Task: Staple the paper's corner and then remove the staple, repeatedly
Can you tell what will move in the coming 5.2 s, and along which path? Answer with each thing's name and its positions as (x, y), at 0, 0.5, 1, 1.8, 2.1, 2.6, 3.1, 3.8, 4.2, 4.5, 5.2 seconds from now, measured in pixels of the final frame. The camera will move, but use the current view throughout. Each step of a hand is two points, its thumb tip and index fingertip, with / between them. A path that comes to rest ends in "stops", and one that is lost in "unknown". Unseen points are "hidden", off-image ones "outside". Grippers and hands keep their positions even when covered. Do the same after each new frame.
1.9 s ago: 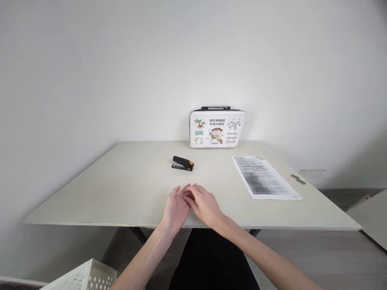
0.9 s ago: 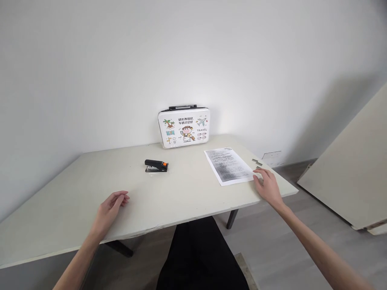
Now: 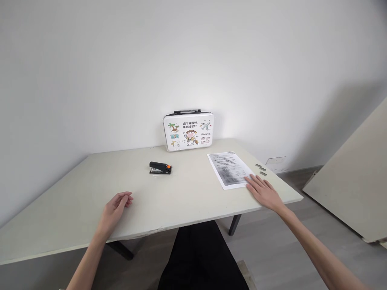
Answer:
printed paper sheets: (230, 169) (230, 169) (230, 169) (224, 180) (215, 190) (164, 219) (146, 219) (146, 216) (147, 211) stops
left hand: (130, 195)/(132, 196) (130, 195)/(131, 196) (130, 195)/(132, 196) (129, 197)/(132, 197) (129, 197)/(132, 198) (137, 201)/(139, 198) (142, 203)/(142, 196) (131, 194)/(131, 189) (131, 194)/(131, 190) (131, 194)/(131, 190) (163, 169)/(159, 167)
right hand: (248, 187)/(245, 178) (248, 187)/(246, 178) (248, 187)/(245, 178) (247, 198)/(242, 190) (239, 208)/(233, 199) (188, 236)/(183, 226) (178, 222)/(173, 216) (208, 188)/(207, 193) stops

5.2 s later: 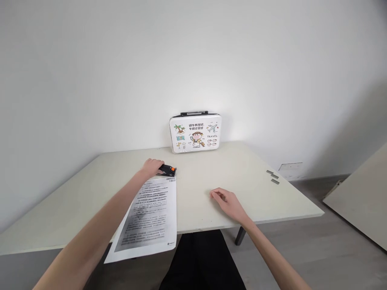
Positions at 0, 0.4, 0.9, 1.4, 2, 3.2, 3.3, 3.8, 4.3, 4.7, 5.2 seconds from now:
black and orange stapler: (166, 170) (187, 175) (216, 199) (213, 201) (215, 200) stops
strip of staples: hidden hidden (172, 170) (172, 170) (172, 170) (191, 194) (193, 196) (194, 199) (196, 200) (198, 207) hidden
left hand: (167, 170)/(164, 169) (187, 178)/(182, 175) (215, 203)/(211, 196) (196, 210)/(195, 199) (196, 205)/(193, 204) (193, 195)/(196, 195) (194, 198)/(198, 197) (196, 201)/(197, 201) (198, 202)/(199, 201) (197, 209)/(196, 209) (206, 206)/(203, 197)
right hand: (213, 192)/(211, 199) (218, 187)/(214, 193) (241, 160)/(220, 159) (227, 169)/(213, 170) (216, 201)/(217, 198) stops

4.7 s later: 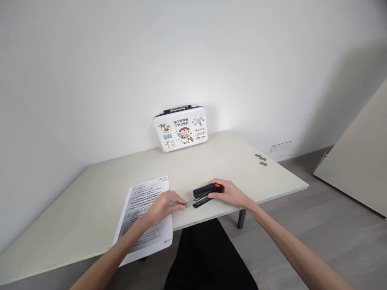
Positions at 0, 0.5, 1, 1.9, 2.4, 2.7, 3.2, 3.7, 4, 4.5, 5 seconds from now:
printed paper sheets: (146, 214) (146, 214) (144, 218) (151, 229) (167, 244) (173, 247) (179, 248) (184, 234) (180, 238) (183, 241) (182, 241)
left hand: (188, 207)/(188, 206) (198, 202)/(195, 193) (175, 181)/(173, 176) (164, 182)/(162, 187) (178, 191)/(174, 196) (182, 195)/(176, 199) (179, 197)/(175, 201) (183, 194)/(181, 195) (189, 216)/(194, 209) (194, 219)/(200, 205) (194, 219)/(200, 204)
right hand: (209, 195)/(208, 190) (209, 195)/(207, 189) (208, 195)/(206, 189) (207, 197)/(206, 192) (206, 199)/(206, 192) (207, 198)/(207, 193) (209, 194)/(209, 189) (208, 195)/(209, 189) (206, 181)/(204, 184) (188, 174)/(191, 180) (187, 177)/(190, 180)

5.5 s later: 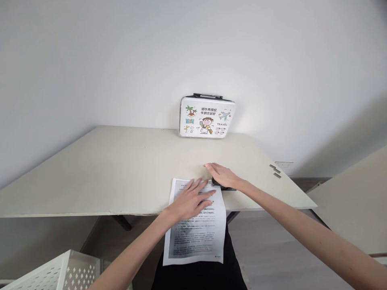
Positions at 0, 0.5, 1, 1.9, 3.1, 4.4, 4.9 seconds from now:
printed paper sheets: (196, 219) (195, 220) (194, 220) (194, 219) hidden (202, 200) (243, 169)
black and orange stapler: (224, 184) (224, 185) (224, 185) (226, 180) (227, 182) (249, 178) (265, 171)
right hand: (208, 165)/(204, 168) (206, 167)/(204, 170) (206, 168)/(204, 170) (206, 171)/(206, 171) (206, 173)/(203, 168) (252, 178)/(249, 177) (271, 170)/(264, 170)

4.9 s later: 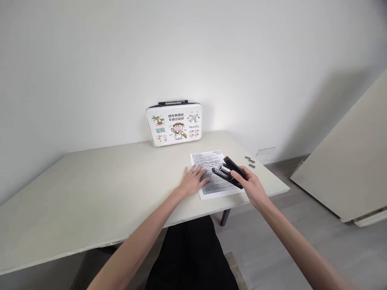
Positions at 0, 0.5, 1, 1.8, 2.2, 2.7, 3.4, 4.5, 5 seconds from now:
black and orange stapler: (230, 172) (228, 182) (210, 186) (194, 188) (179, 191) (177, 190) (179, 191) (176, 193) (166, 198)
left hand: (210, 179)/(207, 170) (184, 198)/(188, 188) (155, 205)/(161, 193) (138, 211)/(143, 198) (138, 211)/(143, 198) (138, 211)/(142, 198) (123, 203)/(129, 200) (126, 206)/(131, 203) (152, 188)/(160, 186)
right hand: (232, 171)/(230, 170) (235, 181)/(227, 177) (214, 185)/(213, 183) (194, 187)/(196, 186) (179, 192)/(181, 189) (179, 189)/(179, 184) (190, 179)/(188, 180) (182, 185)/(180, 185) (175, 200)/(161, 203)

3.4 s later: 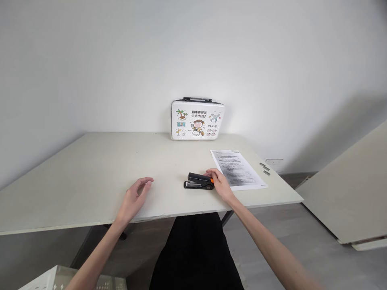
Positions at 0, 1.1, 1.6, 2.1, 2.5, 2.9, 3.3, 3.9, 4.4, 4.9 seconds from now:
black and orange stapler: (199, 181) (197, 182) (193, 184) (200, 175) (182, 168) (164, 152) (161, 148) stops
strip of staples: hidden hidden hidden hidden hidden (148, 190) (158, 186) hidden hidden (260, 162)
left hand: (151, 183)/(153, 182) (153, 186)/(155, 184) (173, 175)/(181, 173) unknown
right hand: (212, 171)/(208, 173) (205, 176)/(201, 176) (200, 188)/(188, 188) (210, 179)/(198, 174) (184, 171)/(181, 164) (164, 154)/(163, 148) (161, 164)/(160, 159) (242, 164)/(239, 162) (255, 161)/(252, 157) (221, 181)/(218, 170)

